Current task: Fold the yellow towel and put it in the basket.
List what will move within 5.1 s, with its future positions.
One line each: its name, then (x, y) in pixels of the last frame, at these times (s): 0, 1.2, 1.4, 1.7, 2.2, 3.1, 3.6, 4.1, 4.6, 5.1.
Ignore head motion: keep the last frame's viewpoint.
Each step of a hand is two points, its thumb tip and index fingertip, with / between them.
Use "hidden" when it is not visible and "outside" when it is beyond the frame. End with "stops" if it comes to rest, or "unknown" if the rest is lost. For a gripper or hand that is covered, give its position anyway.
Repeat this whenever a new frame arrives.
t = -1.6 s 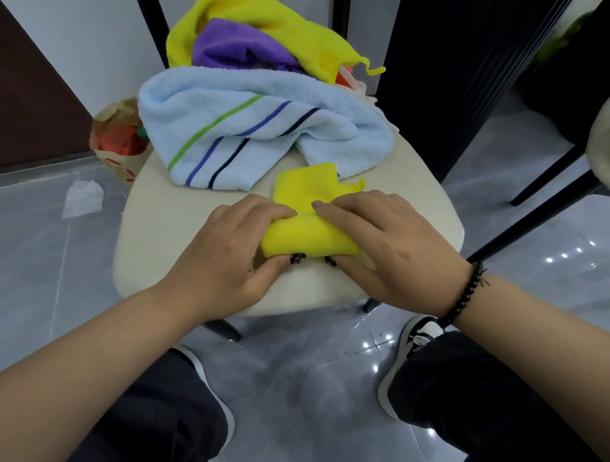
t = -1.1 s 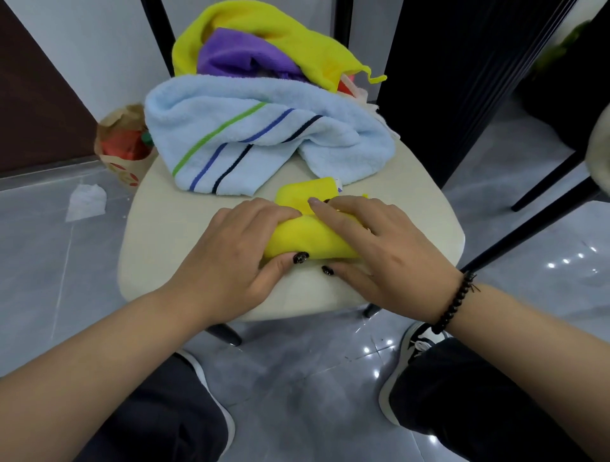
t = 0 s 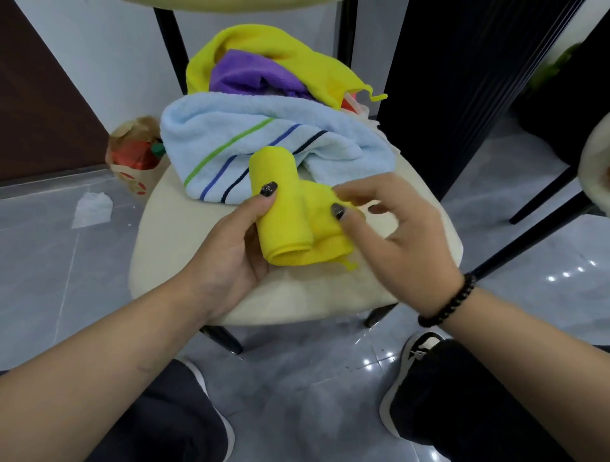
small yellow towel with white tag: (294, 211) (290, 229) (290, 228) (291, 226) (283, 227) (290, 225) (297, 225) (293, 226) (299, 243) (299, 248)
left hand: (274, 194)/(307, 195) (299, 279)/(295, 218) (304, 273)/(296, 218) (285, 258)/(295, 221) (269, 242)/(291, 225) (260, 246)/(273, 249) (275, 247)/(297, 237) (263, 228)/(271, 182) (274, 235)/(275, 199) (277, 252)/(290, 221)
right hand: (339, 206)/(336, 189) (323, 234)/(315, 224) (318, 240)/(312, 231) (308, 269)/(308, 256) (318, 266)/(303, 258) (353, 233)/(343, 233) (321, 266)/(312, 247) (316, 249)/(302, 241) (312, 227)/(307, 189) (309, 247)/(300, 204)

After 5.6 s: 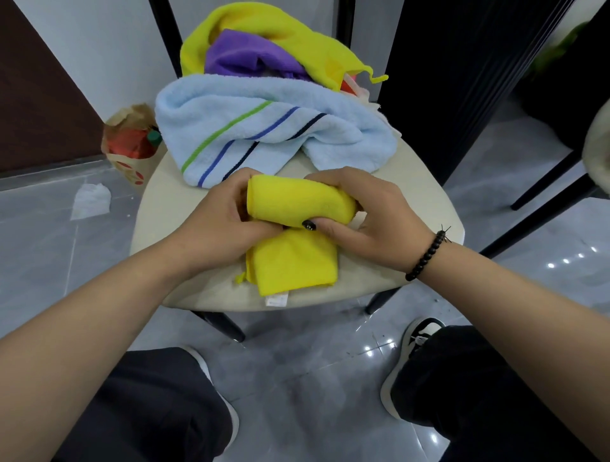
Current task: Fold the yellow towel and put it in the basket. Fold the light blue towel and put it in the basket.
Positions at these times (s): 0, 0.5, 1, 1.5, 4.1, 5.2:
small yellow towel with white tag: (295, 227) (297, 216) (344, 212) (565, 188) outside hidden
left hand: (285, 229)/(284, 190) (276, 186)/(305, 192) (328, 205)/(337, 186) (541, 199)/(525, 155) outside (273, 183)/(281, 161)
right hand: (313, 214)/(309, 178) (322, 216)/(307, 179) (357, 221)/(354, 182) outside/(562, 170) outside (361, 156)/(351, 150)

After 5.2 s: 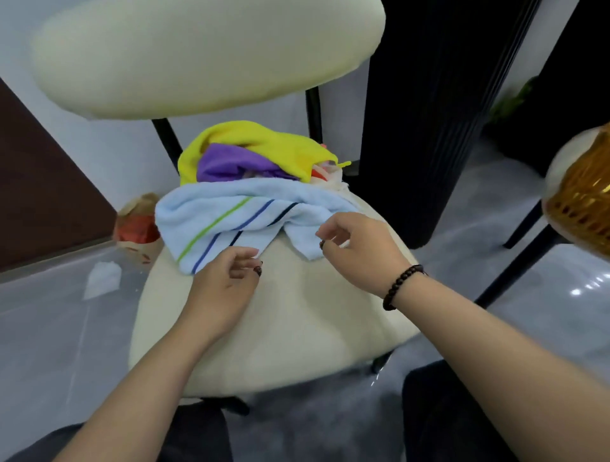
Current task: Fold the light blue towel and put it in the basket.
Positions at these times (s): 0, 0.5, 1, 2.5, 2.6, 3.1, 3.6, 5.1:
light blue striped towel: (253, 217) (261, 207) (301, 216) (275, 259) (290, 253) (314, 236) (335, 258) (301, 292)
left hand: (253, 271)/(259, 250) (232, 245)/(235, 252) (261, 249)/(233, 241) (263, 285)/(249, 301) (252, 272)/(229, 292) (170, 231)/(168, 260) (196, 307)/(192, 284) (145, 231)/(138, 262)
right hand: (326, 242)/(317, 236) (308, 244)/(307, 219) (379, 218)/(364, 213) (342, 299)/(365, 289) (354, 298)/(378, 280) (477, 189)/(452, 179) (487, 203)/(502, 227) (448, 193)/(448, 215)

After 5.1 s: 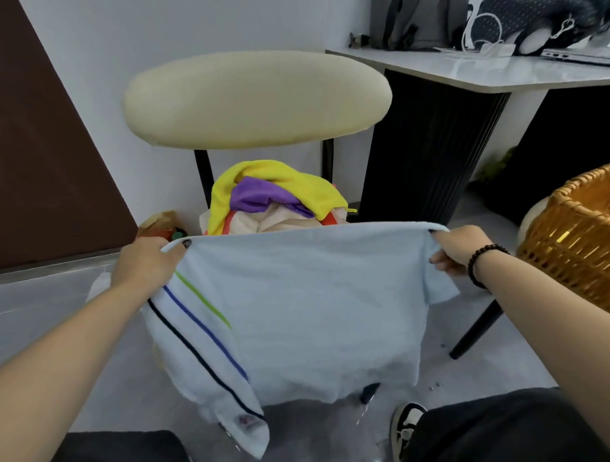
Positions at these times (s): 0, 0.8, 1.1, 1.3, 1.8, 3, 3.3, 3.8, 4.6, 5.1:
light blue striped towel: (300, 314) (298, 305) (302, 311) (309, 323) (311, 367) (323, 380) (330, 385) (322, 387) (248, 366) (240, 363)
left hand: (183, 239)/(172, 265) (164, 261)/(148, 278) (234, 252)/(228, 265) (277, 270)/(279, 265) (301, 320)/(296, 292) (287, 314)/(296, 297) (311, 325)/(307, 295) (289, 308)/(303, 303) (170, 253)/(179, 251) (135, 253)/(141, 259)
right hand: (436, 232)/(435, 250) (431, 234)/(444, 248) (383, 263)/(403, 261) (346, 262)/(342, 243) (320, 317)/(309, 308) (313, 304)/(322, 306) (319, 302)/(328, 303) (315, 312)/(320, 317) (322, 342)/(356, 370) (333, 356)/(369, 366)

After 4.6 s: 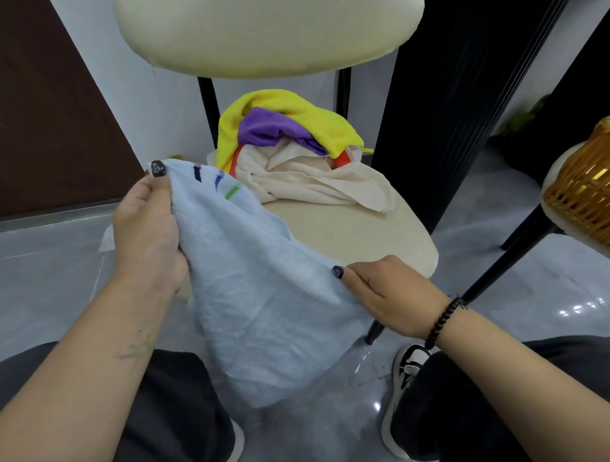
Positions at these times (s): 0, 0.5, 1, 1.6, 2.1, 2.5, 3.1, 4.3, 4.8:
light blue striped towel: (262, 286) (254, 282) (266, 276) (273, 283) (324, 267) (334, 231) (358, 223) (330, 266) (318, 252)
left hand: (178, 170)/(188, 170) (142, 168)/(148, 173) (146, 158)/(158, 165) (143, 167)/(157, 178) (163, 142)/(175, 149) (164, 73)/(171, 95) (189, 83)/(197, 108) (194, 178)/(202, 185) (204, 163)/(206, 167)
right hand: (337, 266)/(370, 294) (348, 279)/(384, 291) (395, 257)/(420, 267) (396, 262)/(401, 269) (470, 216)/(481, 219) (508, 162)/(506, 141) (576, 71)/(552, 80) (456, 156)/(451, 164) (396, 155)/(391, 157)

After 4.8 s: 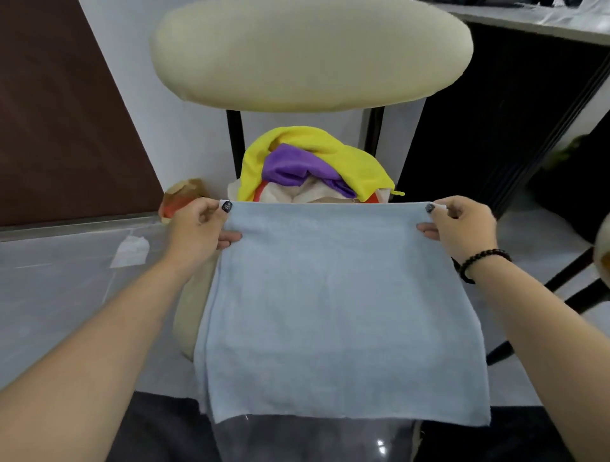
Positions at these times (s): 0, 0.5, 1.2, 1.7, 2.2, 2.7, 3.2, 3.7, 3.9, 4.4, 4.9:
light blue striped towel: (341, 310) (341, 303) (339, 300) (333, 300) (329, 304) (310, 323) (299, 323) (305, 317) (306, 324) (311, 315) (321, 312)
left hand: (226, 204)/(227, 207) (215, 239)/(221, 233) (226, 389)/(218, 402) (220, 398)/(210, 412) (194, 393)/(180, 422) (179, 409)/(149, 439) (158, 424)/(118, 436) (185, 344)/(179, 345) (171, 341)/(174, 348) (192, 286)/(197, 308) (248, 233)/(249, 234)
right hand: (434, 207)/(428, 209) (411, 221)/(426, 197) (230, 312)/(212, 310) (222, 306)/(216, 308) (213, 312)/(210, 312) (260, 253)/(224, 230) (243, 235)/(236, 225) (237, 248)/(227, 218) (252, 284)/(249, 244) (390, 263)/(417, 236) (427, 274)/(439, 270)

